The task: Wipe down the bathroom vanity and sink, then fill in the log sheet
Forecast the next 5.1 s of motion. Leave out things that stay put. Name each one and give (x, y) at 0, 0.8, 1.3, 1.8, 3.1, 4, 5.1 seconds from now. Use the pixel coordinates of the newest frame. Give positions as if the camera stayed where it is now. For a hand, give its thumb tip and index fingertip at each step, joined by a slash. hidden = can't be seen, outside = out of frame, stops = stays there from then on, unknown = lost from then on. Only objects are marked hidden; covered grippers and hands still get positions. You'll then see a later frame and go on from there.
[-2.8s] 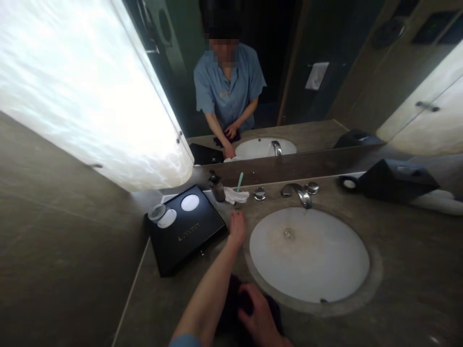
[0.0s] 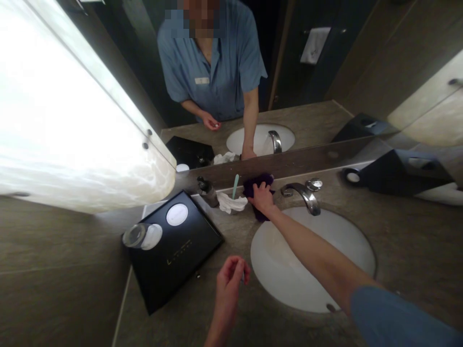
purple cleaning cloth: (259, 193) (245, 243) (311, 311) (317, 185) (242, 141) (292, 179) (303, 182)
mini white toothpaste tube: hidden (234, 264) (236, 265) (271, 275) (262, 247) (230, 217) (232, 223)
left hand: (244, 259)/(245, 267) (236, 249)/(238, 249) (238, 252)/(239, 259) (274, 259)/(272, 266) (259, 234)/(258, 241) (233, 220)/(231, 218) (276, 223)/(275, 216)
right hand: (250, 197)/(257, 186) (237, 243)/(235, 230) (310, 305)/(293, 292) (312, 187)/(309, 179) (241, 152)/(230, 147) (301, 173)/(286, 177) (300, 181)/(293, 177)

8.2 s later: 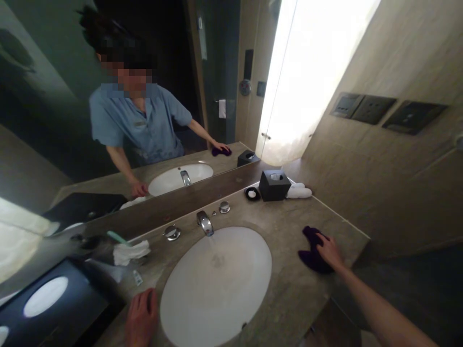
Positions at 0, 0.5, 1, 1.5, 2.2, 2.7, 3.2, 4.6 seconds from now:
purple cleaning cloth: (316, 251) (275, 230) (293, 224) (294, 224) (253, 217) (245, 215) (240, 196) outside
left hand: (154, 297)/(153, 293) (262, 198)/(256, 195) (265, 183)/(257, 181) (256, 196)/(253, 190) (256, 236)/(251, 225) outside outside outside
right hand: (321, 242)/(316, 232) (276, 226)/(265, 220) (292, 211)/(285, 206) (293, 192)/(288, 187) (252, 209)/(244, 206) (237, 204)/(233, 203) (233, 194)/(228, 192) outside

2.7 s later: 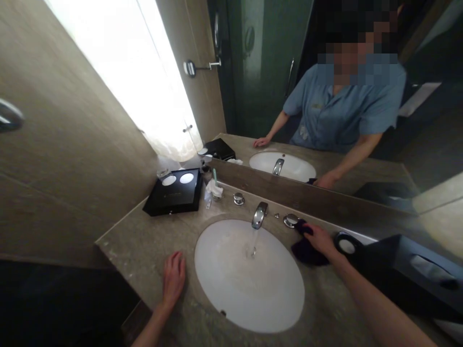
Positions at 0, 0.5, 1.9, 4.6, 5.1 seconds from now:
purple cleaning cloth: (309, 246) (321, 223) (142, 235) (171, 220) outside
left hand: (184, 259)/(183, 252) (185, 251)/(184, 246) (116, 277)/(121, 270) (143, 241)/(145, 239) (145, 240)/(145, 238)
right hand: (308, 227)/(305, 222) (313, 213)/(309, 206) (122, 247)/(128, 230) (155, 228)/(162, 220) outside

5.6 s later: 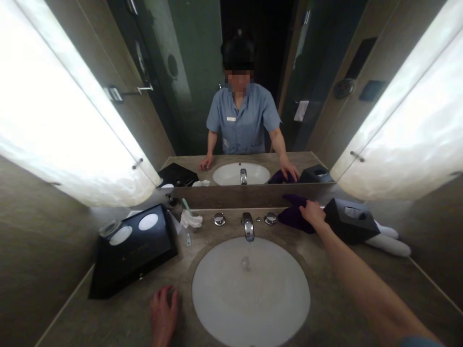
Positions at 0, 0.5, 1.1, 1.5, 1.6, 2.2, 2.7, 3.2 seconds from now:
purple cleaning cloth: (297, 214) (269, 219) (215, 212) (218, 219) (220, 220) (218, 222) (265, 220) (281, 234)
left hand: (173, 290)/(170, 288) (182, 286)/(177, 286) stops
right hand: (300, 209)/(304, 206) (272, 220)/(267, 210) (217, 212)/(209, 211) (216, 228)/(217, 232) (218, 226)/(215, 230) (219, 221)/(217, 227) (268, 219)/(261, 209) (290, 244)/(280, 235)

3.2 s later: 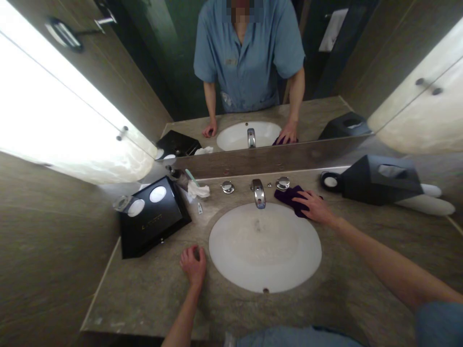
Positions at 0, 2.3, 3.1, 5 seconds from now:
purple cleaning cloth: (294, 200) (370, 273) (368, 270) (366, 265)
left hand: (199, 249)/(196, 248) (232, 183)/(225, 189) (234, 182)/(226, 188) unknown
right hand: (304, 208)/(293, 200) (366, 274)/(367, 263) (364, 272)/(365, 261) (361, 267)/(363, 255)

